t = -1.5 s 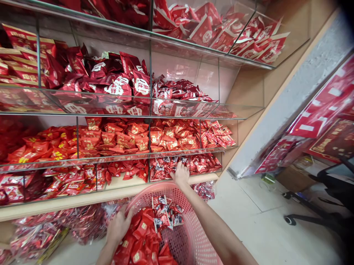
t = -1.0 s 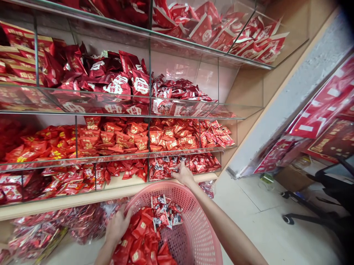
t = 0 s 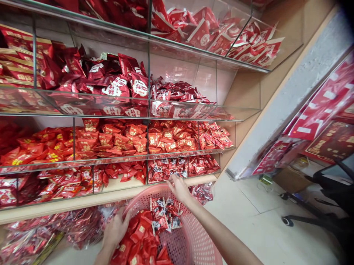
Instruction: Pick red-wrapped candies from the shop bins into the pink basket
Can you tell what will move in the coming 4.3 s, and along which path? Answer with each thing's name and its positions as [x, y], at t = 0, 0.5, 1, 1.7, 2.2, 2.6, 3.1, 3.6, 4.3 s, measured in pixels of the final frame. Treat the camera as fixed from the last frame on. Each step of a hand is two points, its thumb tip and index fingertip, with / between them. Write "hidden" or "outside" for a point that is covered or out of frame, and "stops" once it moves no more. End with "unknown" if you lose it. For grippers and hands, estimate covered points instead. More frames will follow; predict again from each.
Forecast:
red and white wrapped candy: hidden hidden [164, 175] [164, 167] [168, 214] [182, 224] [190, 245] [194, 259] [195, 242]
left hand: [129, 210]/[126, 208] [129, 210]/[125, 209] [129, 211]/[126, 209] [128, 202]/[129, 201] [161, 204]/[161, 201] [173, 220]/[172, 219] [178, 234]/[176, 248] outside/[198, 245] [190, 248]/[192, 234]
right hand: [169, 182]/[169, 182] [161, 171]/[162, 173] [163, 170]/[164, 172] [166, 165]/[166, 169] [176, 225]/[168, 218] [186, 232]/[186, 245] [195, 251]/outside [196, 256]/outside [206, 247]/[206, 261]

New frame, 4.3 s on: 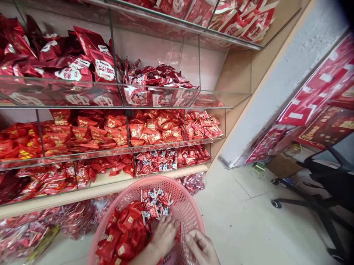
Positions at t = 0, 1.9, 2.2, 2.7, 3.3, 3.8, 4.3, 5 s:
red and white wrapped candy: [177, 232] [173, 216] hidden hidden hidden hidden hidden hidden
red and white wrapped candy: hidden [151, 164] [170, 208] [164, 222] [168, 227] [169, 217] [162, 213] hidden
left hand: [176, 235]/[179, 223] [151, 164]/[152, 167] [158, 217]/[167, 212] [160, 220]/[161, 224] [162, 227]/[159, 238] [170, 209]/[165, 217] [157, 206]/[156, 205] [103, 221]/[102, 218]

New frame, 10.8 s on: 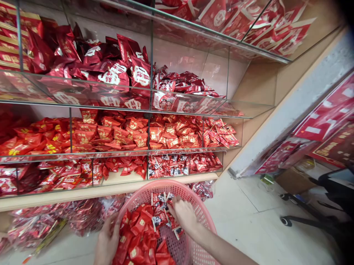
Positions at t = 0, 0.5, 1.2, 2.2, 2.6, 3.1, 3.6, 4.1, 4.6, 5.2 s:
red and white wrapped candy: hidden [155, 159] [160, 200] [179, 233] [164, 210] hidden hidden hidden hidden hidden
red and white wrapped candy: hidden hidden hidden hidden hidden hidden hidden hidden [184, 158] [170, 198]
left hand: [120, 221]/[119, 215] [118, 222]/[118, 214] [146, 203]/[148, 197] [172, 232]/[169, 242] [167, 201]/[163, 207] [164, 190]/[161, 193] [146, 190]/[147, 191] [130, 199]/[130, 201] stops
right hand: [173, 204]/[173, 203] [151, 156]/[151, 160] [172, 201]/[172, 203] [189, 222]/[188, 225] [186, 221]/[184, 219] [191, 227]/[189, 224] [186, 212]/[185, 212] [187, 160]/[182, 156] [186, 160]/[184, 161] [176, 192]/[176, 199]

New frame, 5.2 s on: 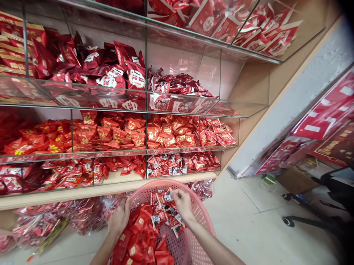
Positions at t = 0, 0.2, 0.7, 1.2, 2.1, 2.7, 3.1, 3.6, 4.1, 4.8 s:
red and white wrapped candy: [168, 196] [166, 210] [165, 199] hidden hidden hidden hidden hidden hidden hidden
red and white wrapped candy: hidden hidden hidden [175, 161] [159, 195] [163, 208] [167, 219] [146, 196] [150, 195] [150, 195]
left hand: [128, 199]/[129, 199] [128, 200]/[128, 201] [127, 200]/[128, 200] [127, 201]/[128, 201] [151, 192]/[152, 193] [155, 207]/[156, 210] [159, 217]/[161, 224] [140, 190]/[140, 197] [150, 187]/[153, 190] [127, 204]/[128, 199]
right hand: [173, 190]/[173, 197] [167, 203]/[169, 210] [167, 196]/[168, 203] [169, 164]/[175, 161] [160, 200]/[169, 184] [174, 205]/[171, 211] [179, 212]/[177, 219] [191, 209]/[189, 208] [188, 209]/[186, 208] [180, 172]/[181, 176]

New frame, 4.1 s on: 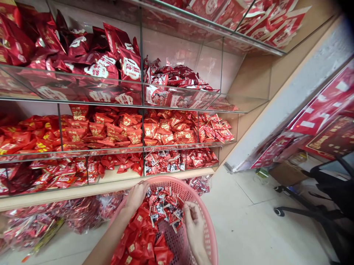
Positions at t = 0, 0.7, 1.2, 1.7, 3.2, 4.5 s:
red and white wrapped candy: hidden [179, 167] [177, 169] [159, 194] hidden hidden
red and white wrapped candy: hidden hidden hidden hidden [167, 163] [171, 206]
left hand: [148, 184]/[150, 187] [124, 203]/[125, 197] stops
right hand: [186, 206]/[184, 205] [178, 168]/[179, 173] [176, 167]/[175, 171] [164, 191]/[166, 195] [162, 166]/[168, 162] [179, 210]/[173, 204]

